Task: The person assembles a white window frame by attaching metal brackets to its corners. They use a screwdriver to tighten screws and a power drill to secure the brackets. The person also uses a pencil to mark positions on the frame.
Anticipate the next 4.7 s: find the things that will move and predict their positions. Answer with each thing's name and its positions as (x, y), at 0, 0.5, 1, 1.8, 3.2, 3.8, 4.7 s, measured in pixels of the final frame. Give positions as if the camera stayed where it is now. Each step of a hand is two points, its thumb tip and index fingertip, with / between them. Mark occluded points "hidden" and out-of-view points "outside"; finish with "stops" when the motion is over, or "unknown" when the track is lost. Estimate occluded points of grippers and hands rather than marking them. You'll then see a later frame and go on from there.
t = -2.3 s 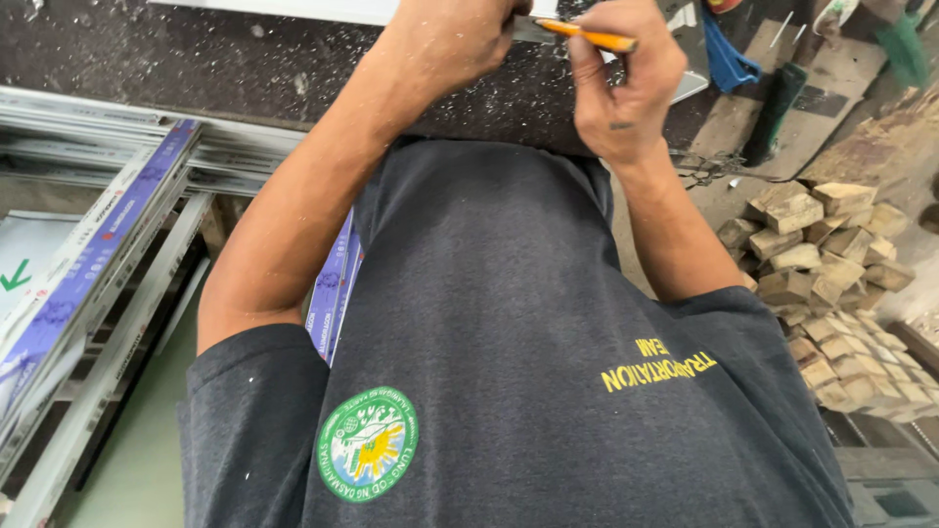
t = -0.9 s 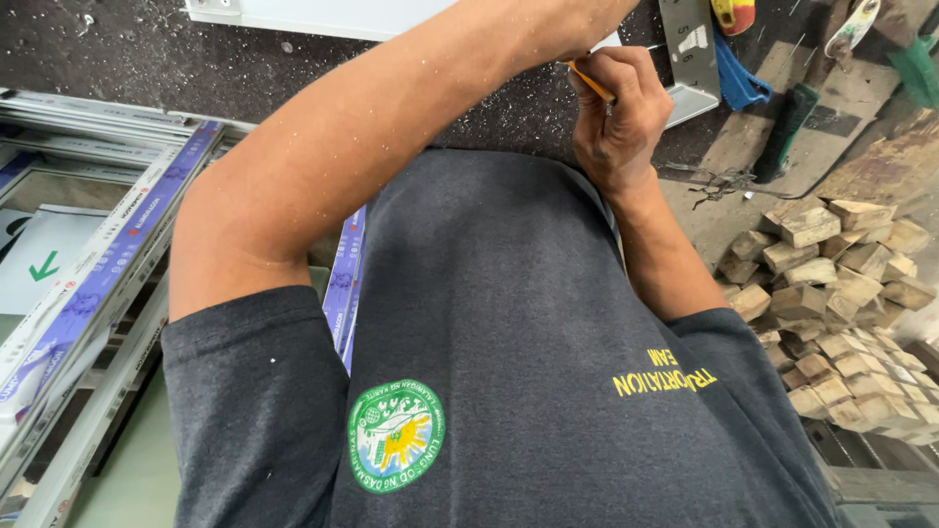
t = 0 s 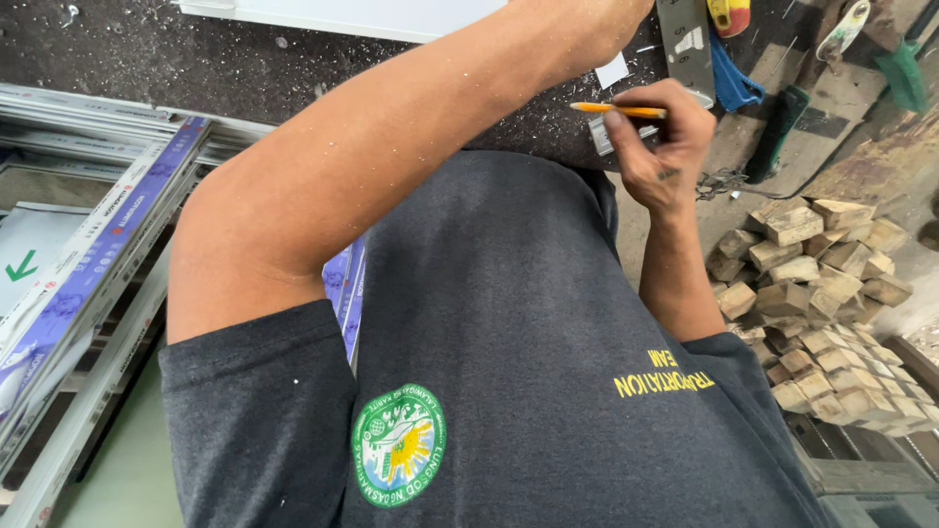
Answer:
orange pencil: (619, 110) (637, 62) (640, 9) stops
orange power drill: hidden hidden hidden hidden (535, 351) (634, 411) (705, 261)
left hand: (604, 64)/(584, 52) (621, 67)/(595, 53) outside outside (527, 123)/(547, 116) (508, 3)/outside (492, 16)/outside
right hand: (609, 109)/(620, 103) (624, 106)/(682, 47) (650, 96)/(663, 81) (749, 123)/(767, 111) (536, 357)/(536, 319) (579, 431)/(587, 408) (694, 409)/(735, 341)

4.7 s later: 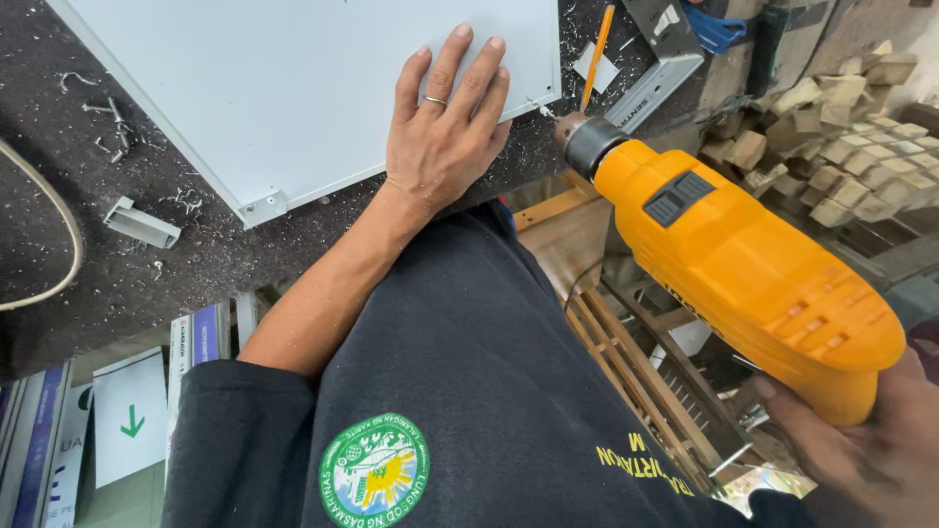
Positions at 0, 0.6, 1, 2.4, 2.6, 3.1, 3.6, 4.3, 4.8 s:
orange power drill: (741, 267) (730, 263) (730, 264) (729, 244) (729, 246) (713, 249) outside outside outside
left hand: (491, 116)/(494, 78) (486, 115)/(494, 77) (487, 109)/(494, 74) (491, 105)/(499, 79) (491, 106)/(499, 80) (496, 108)/(502, 79) (516, 132)/(538, 86) (349, 216)/(350, 201) (193, 280)/(132, 263)
right hand: (771, 390)/(787, 330) (759, 388)/(808, 328) (769, 389)/(804, 332) (764, 385)/(786, 335) (764, 381)/(767, 337) (755, 385)/(819, 314) outside outside unknown

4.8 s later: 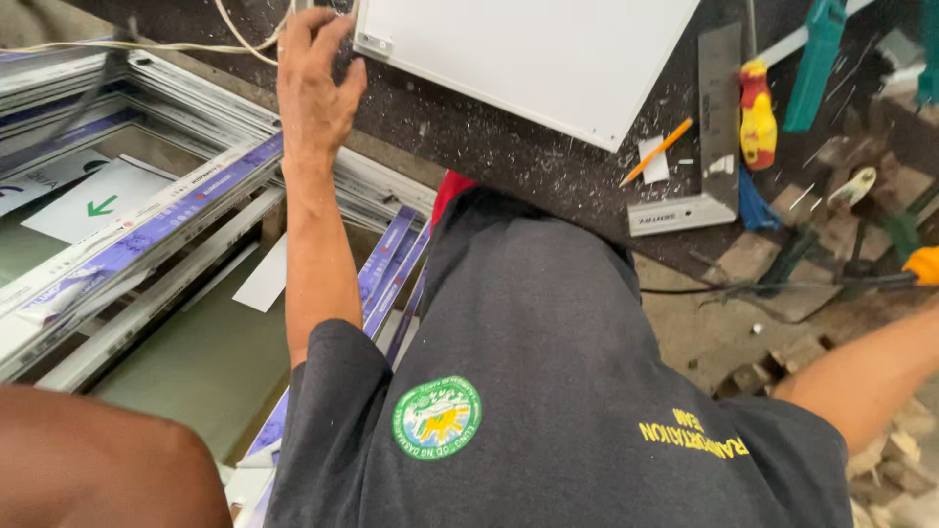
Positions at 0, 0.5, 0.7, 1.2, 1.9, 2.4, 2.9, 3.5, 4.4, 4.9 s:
orange power drill: outside (853, 236) outside stops
metal bracket with holes: (356, 55) (356, 55) (356, 55) (356, 55) (311, 12) (580, 150) (597, 151) (605, 156) (631, 173) (604, 160)
metal channel bracket: hidden (238, 12) outside (349, 39) (526, 89) stops
left hand: (359, 67)/(348, 21) (254, 31)/outside outside (371, 59)/(354, 28) (317, 21)/(311, 13) (576, 142)/(588, 131) (589, 142)/(595, 132) (589, 144)/(607, 128) (605, 170)/(627, 155) (588, 159)/(596, 150)

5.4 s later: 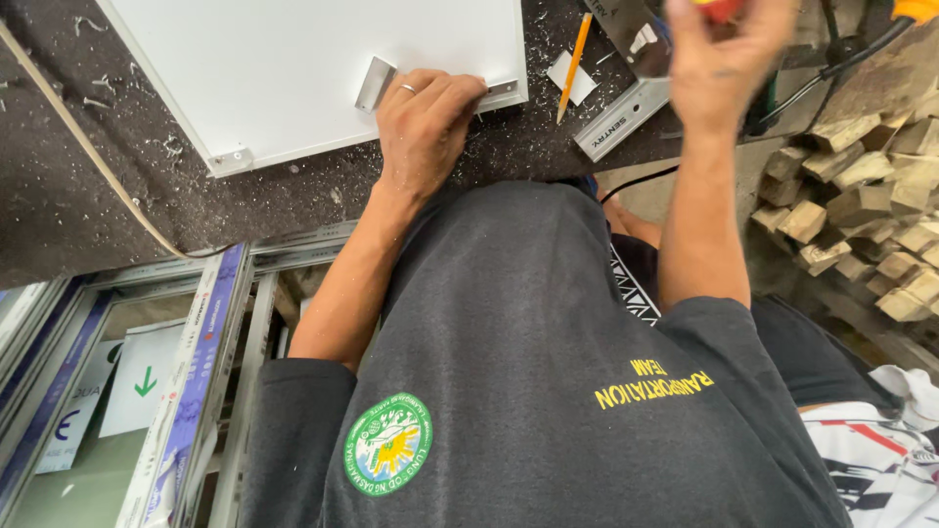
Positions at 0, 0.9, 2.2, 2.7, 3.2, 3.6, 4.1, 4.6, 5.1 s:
red and yellow screwdriver: (716, 7) (666, 170) (678, 289) (713, 229) (701, 227) (529, 157) (533, 173) (512, 171) (504, 173)
metal bracket with holes: (499, 91) (483, 91) (494, 101) (494, 104) (496, 100) (483, 81) (490, 104) (500, 95) (498, 98)
left hand: (477, 96)/(478, 87) (469, 102)/(472, 95) (487, 142)/(491, 130) (479, 137)/(490, 96) (482, 99)/(476, 94) (470, 92)/(465, 77) (469, 115)/(467, 89) (468, 133)/(479, 101) (470, 133)/(475, 101)
right hand: outside (696, 146)/(747, 113) (634, 215)/(746, 216) (673, 183)/(783, 169) (696, 181)/(746, 176) (495, 130)/(500, 105) (501, 126)/(508, 118) (499, 112)/(490, 111) (492, 118)/(483, 116)

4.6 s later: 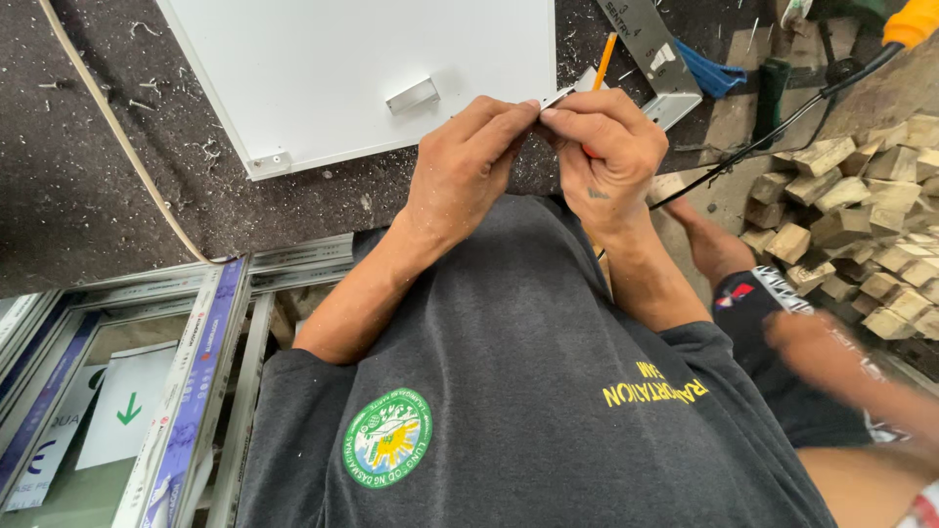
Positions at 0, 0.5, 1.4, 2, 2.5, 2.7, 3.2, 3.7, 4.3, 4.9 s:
red and yellow screwdriver: (591, 150) (589, 149) (586, 149) (589, 145) (586, 146) (586, 146) (642, 180) (828, 159) (764, 117) (656, 136)
metal bracket with holes: (556, 98) (555, 100) (551, 99) (551, 99) (551, 105) (552, 106) (552, 114) (557, 116) (555, 117) (542, 122)
right hand: (552, 115)/(547, 112) (547, 119)/(543, 114) (538, 125)/(544, 117) (535, 116)/(544, 112) (526, 125)/(543, 118) (524, 126)/(544, 118) (635, 161)/(652, 136) outside/(927, 148) (799, 153)/(803, 56) (589, 194)/(661, 102)

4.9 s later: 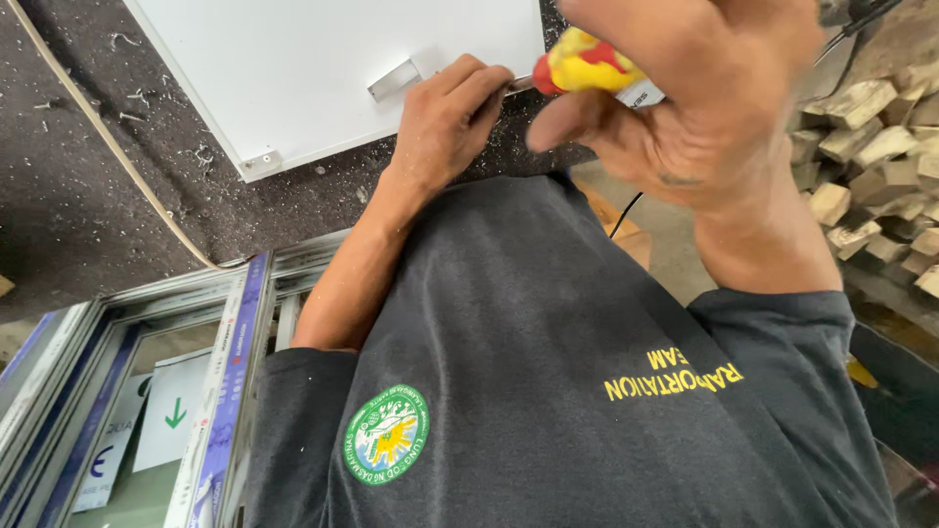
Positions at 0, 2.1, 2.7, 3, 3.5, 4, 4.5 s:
red and yellow screwdriver: (590, 63) hidden (533, 105) (569, 95) (572, 94) (556, 91) (567, 92)
left hand: (504, 92)/(509, 77) (491, 88)/(494, 76) (488, 93)/(493, 76) (489, 87)/(491, 71) stops

